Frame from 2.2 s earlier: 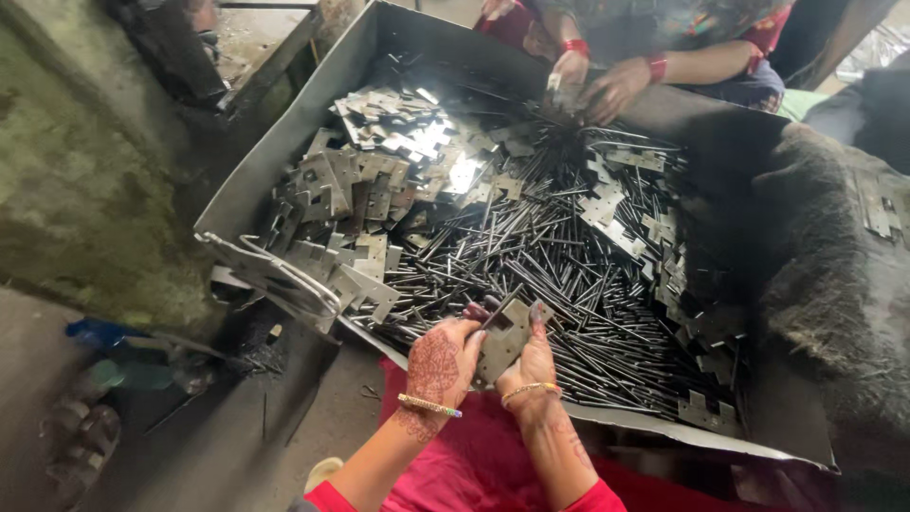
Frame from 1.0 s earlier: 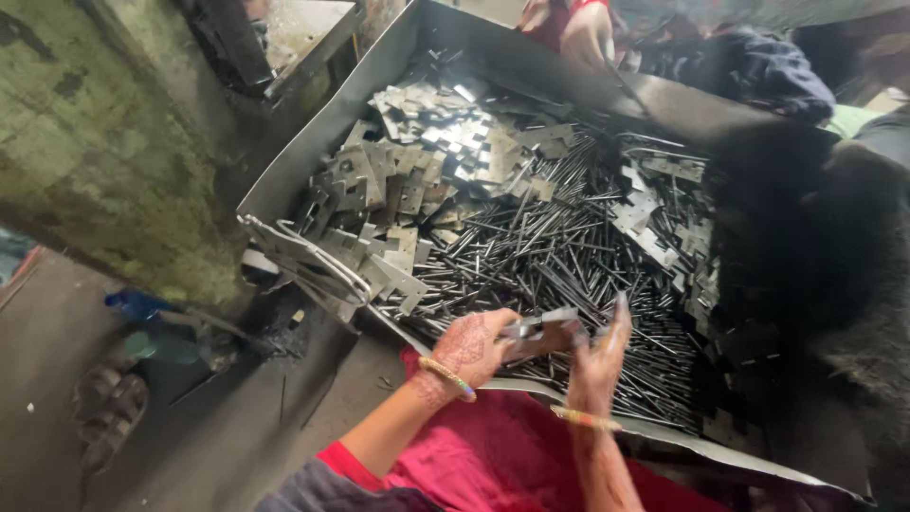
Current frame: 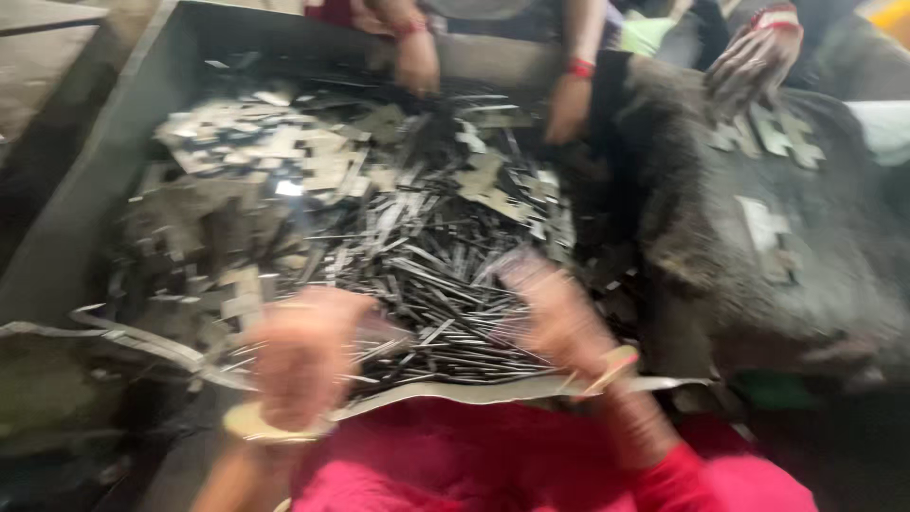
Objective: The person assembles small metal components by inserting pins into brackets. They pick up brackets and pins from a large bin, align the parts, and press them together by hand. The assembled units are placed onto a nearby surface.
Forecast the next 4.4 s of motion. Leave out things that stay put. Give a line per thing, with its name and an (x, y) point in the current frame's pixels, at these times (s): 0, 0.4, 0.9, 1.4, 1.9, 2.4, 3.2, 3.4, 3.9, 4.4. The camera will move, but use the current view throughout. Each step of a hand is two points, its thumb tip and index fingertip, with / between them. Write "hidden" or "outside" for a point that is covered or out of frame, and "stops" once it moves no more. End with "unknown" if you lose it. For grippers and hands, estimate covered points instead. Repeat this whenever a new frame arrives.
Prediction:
steel hinge: hidden (438, 254) (638, 276) (632, 313) (611, 334) (547, 324) (465, 348) (587, 326) (722, 289) (873, 247)
left hand: (361, 327)/(374, 318) (357, 341)/(357, 326) (523, 258)/(521, 258) (546, 243)/(546, 245) (577, 275)/(571, 273) (535, 283)/(532, 267) (305, 281)/(297, 278) (261, 281)/(250, 279) (355, 283)/(350, 267) (446, 333)/(448, 312)
right hand: (513, 326)/(515, 278) (438, 273)/(445, 270) (607, 287)/(604, 301) (627, 296)/(608, 301) (602, 324)/(605, 318) (568, 297)/(528, 288) (476, 356)/(477, 336) (591, 345)/(593, 328) (775, 243)/(795, 243) (535, 270)/(526, 267)

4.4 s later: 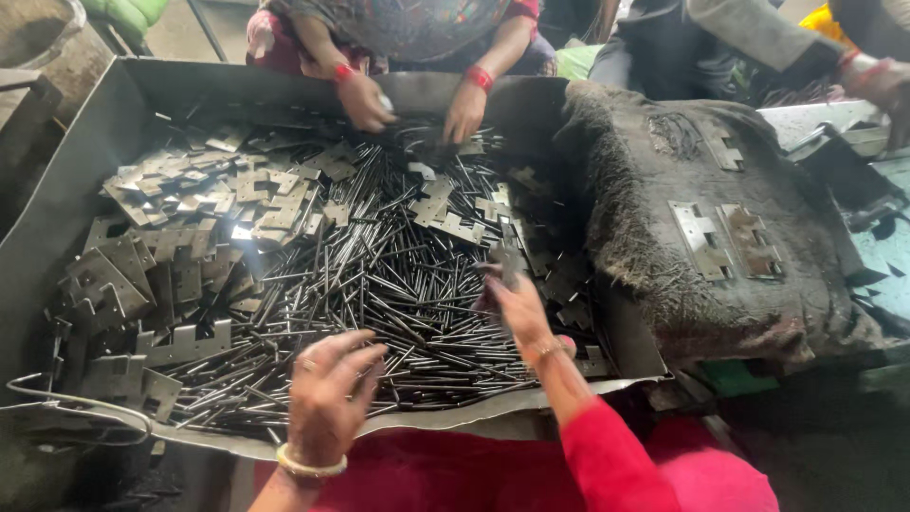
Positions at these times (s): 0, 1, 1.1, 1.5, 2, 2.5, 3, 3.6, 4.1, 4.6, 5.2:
steel hinge: (505, 270) (536, 347) (521, 350) (570, 350) (575, 342) (546, 346) (541, 348) (485, 355) (488, 381) (741, 226) (703, 246)
notched steel hinge leaf: hidden hidden hidden (389, 346) (389, 346) (389, 346) (389, 346) (389, 346) (389, 346) (389, 346) (472, 301)
notched steel hinge leaf: hidden hidden hidden hidden hidden (400, 305) (424, 302) (400, 298) stops
left hand: (387, 363)/(386, 343) (453, 273)/(450, 257) (417, 297)/(414, 277) (481, 296)/(484, 297) (478, 253)/(472, 254) (373, 298)/(367, 289) (404, 285)/(423, 277) (473, 362)/(466, 344) (477, 381)/(469, 361) (371, 315)/(385, 296) (300, 314)/(301, 297)
right hand: (479, 288)/(472, 286) (532, 326)/(520, 325) (524, 329)/(512, 326) (570, 331)/(562, 321) (575, 328)/(566, 318) (545, 327)/(537, 322) (543, 331)/(531, 322) (504, 334)/(481, 330) (494, 383)/(496, 346) (716, 241)/(774, 227) (405, 309)/(402, 309)

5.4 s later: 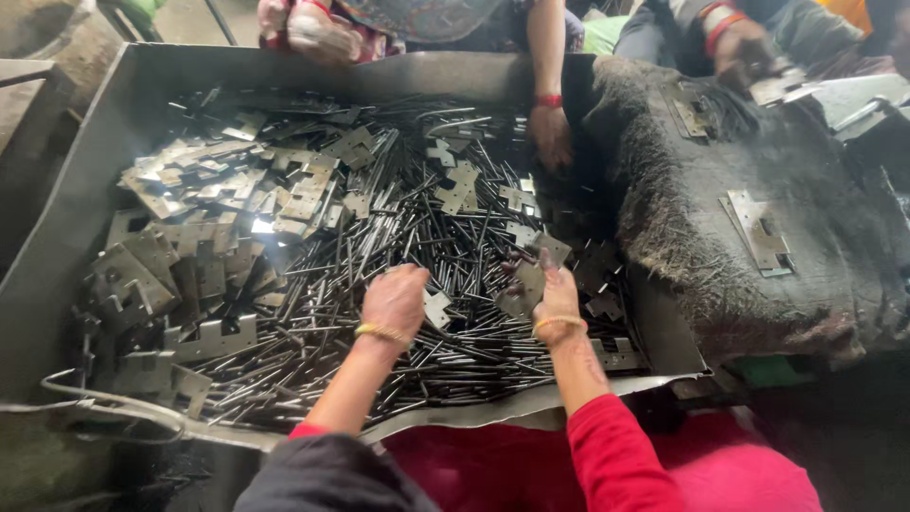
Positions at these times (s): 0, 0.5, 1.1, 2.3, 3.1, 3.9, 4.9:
notched steel hinge leaf: (533, 277) (486, 295) (472, 372) (626, 340) (804, 233) (804, 233) hidden
notched steel hinge leaf: (435, 306) (448, 327) (468, 363) (613, 338) (804, 233) (804, 233) hidden
steel hinge: hidden hidden hidden hidden (519, 354) (545, 281) (587, 373)
left hand: (414, 284)/(416, 282) (410, 294)/(411, 287) (487, 320)/(476, 290) (251, 324)/(234, 313) (474, 367)/(466, 347) (455, 269)/(453, 263) (409, 288)/(387, 273)
right hand: (527, 257)/(521, 250) (497, 291)/(499, 287) (505, 316)/(467, 320) (630, 370)/(635, 357) (527, 339)/(511, 335) (536, 285)/(542, 293) (590, 349)/(574, 333)

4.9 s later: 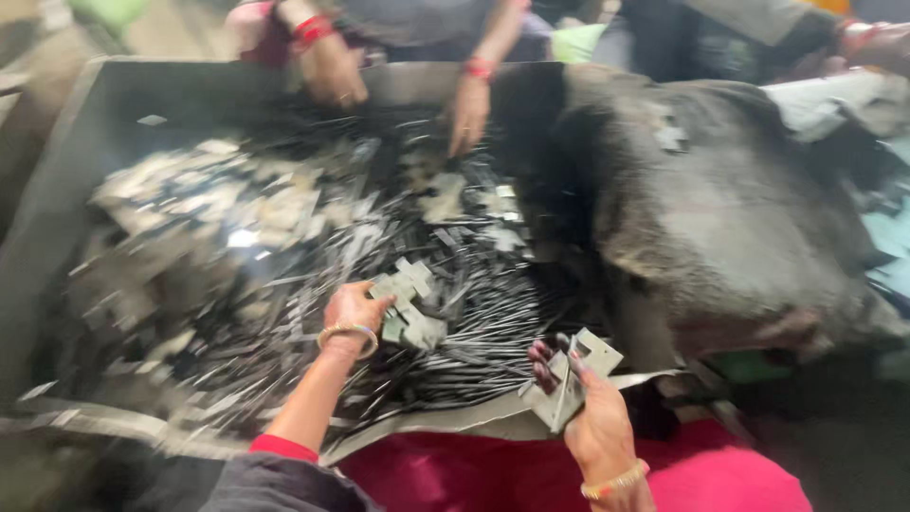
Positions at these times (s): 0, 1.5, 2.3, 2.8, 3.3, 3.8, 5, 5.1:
steel hinge: (572, 380) (498, 372) (375, 392) (662, 220) (694, 222) (694, 222) hidden hidden
notched steel hinge leaf: (412, 324) (385, 317) stops
notched steel hinge leaf: (404, 284) (426, 306) stops
steel hinge: hidden hidden hidden hidden (400, 376) (471, 234) (356, 378) (331, 387)
left hand: (394, 299)/(372, 284) (460, 316)/(464, 317) (378, 395)/(380, 384) (177, 360)/(178, 368) (431, 366)/(427, 362) (354, 357)/(352, 340) (383, 362)/(372, 357) (370, 369)/(351, 364)
right hand: (575, 357)/(558, 341) (527, 335)/(491, 331) (396, 386)/(388, 353) (661, 220)/(690, 212) (427, 388)/(409, 377) (474, 251)/(493, 244) (403, 325)/(376, 334) (385, 333)/(368, 333)

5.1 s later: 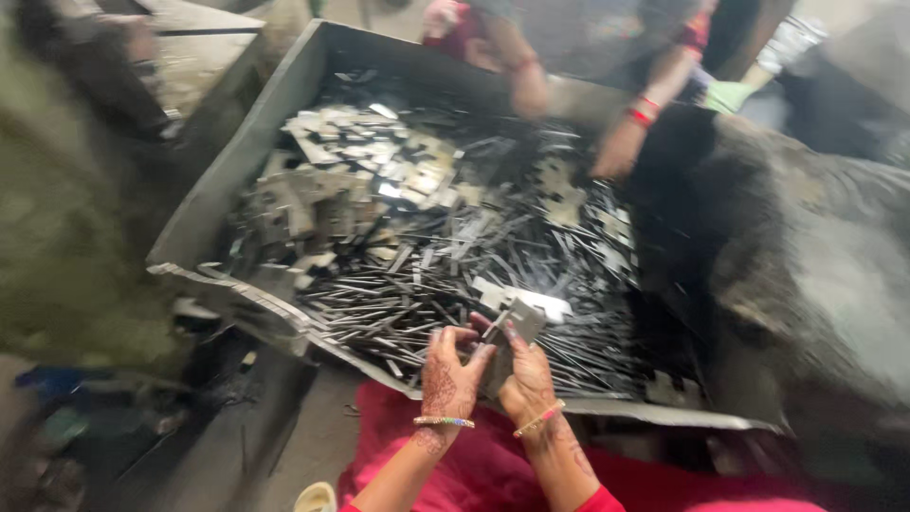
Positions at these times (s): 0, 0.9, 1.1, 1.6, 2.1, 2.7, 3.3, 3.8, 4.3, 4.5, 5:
notched steel hinge leaf: (495, 294) (495, 294) (495, 294) (495, 294) (495, 294) (560, 320) (564, 370) (590, 375) (502, 343) (577, 320) (899, 314)
steel hinge: (509, 341) (844, 316) (885, 330) outside outside hidden hidden hidden hidden hidden hidden
notched steel hinge leaf: hidden hidden hidden (542, 338) (553, 279) (773, 306) (580, 366) (601, 363) (506, 342) (577, 319) (899, 314)
left hand: (491, 349)/(474, 338) (363, 248)/(328, 239) (370, 257)/(340, 241) (511, 355)/(508, 348) (512, 352)/(510, 342) (538, 337)/(527, 315) (555, 293)/(552, 293) (598, 338)/(579, 294) (477, 332)/(478, 326) (380, 255)/(370, 252) (478, 285)/(487, 277)
right hand: (510, 323)/(491, 318) (838, 344)/(862, 340) outside (544, 341)/(521, 332) (548, 300)/(558, 297) (755, 308)/(747, 300) (566, 341)/(556, 337) (613, 347)/(593, 339) (513, 361)/(511, 334) (591, 341)/(593, 329) (827, 297)/(832, 302)

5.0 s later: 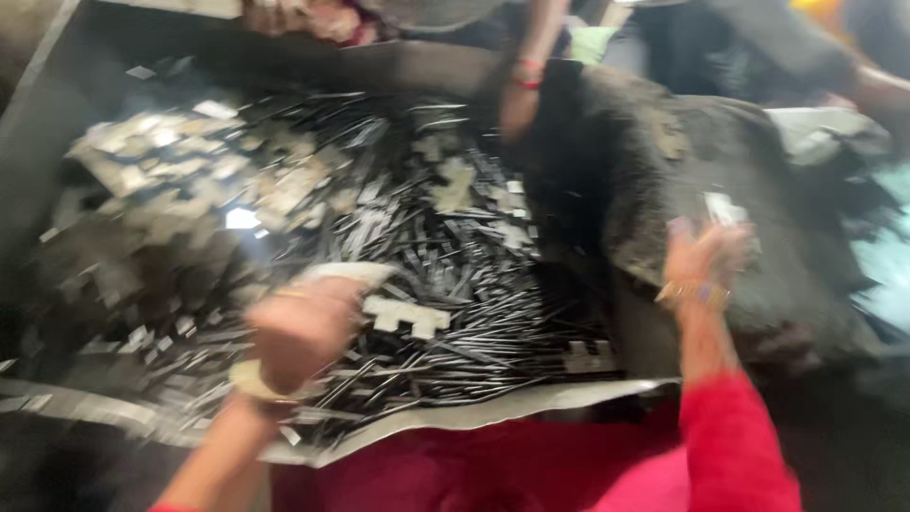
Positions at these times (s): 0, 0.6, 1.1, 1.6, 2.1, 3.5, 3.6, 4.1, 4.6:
notched steel hinge leaf: (407, 316) (407, 316) (407, 316) (402, 321) (385, 360) (736, 240) (736, 240) (736, 240) hidden
notched steel hinge leaf: (346, 276) (421, 221) (518, 241) (473, 354) (398, 344) (736, 240) (736, 240) (736, 240) hidden
steel hinge: hidden hidden hidden hidden hidden (418, 323) (449, 339) (458, 337) (460, 334)
left hand: (335, 299)/(342, 288) (346, 369)/(335, 348) (368, 340)/(374, 313) (386, 323)/(382, 313) (397, 373)/(381, 374) (379, 352)/(377, 333) (424, 369)/(415, 347) (431, 300)/(414, 283) (458, 283)/(451, 267)
right hand: (674, 212)/(678, 215) (438, 237)/(429, 230) (506, 260)/(504, 248) (464, 341)/(457, 330) (404, 325)/(385, 325) (482, 321)/(465, 321) (466, 328)/(446, 320) (476, 312)/(441, 321) (480, 304)/(445, 309)

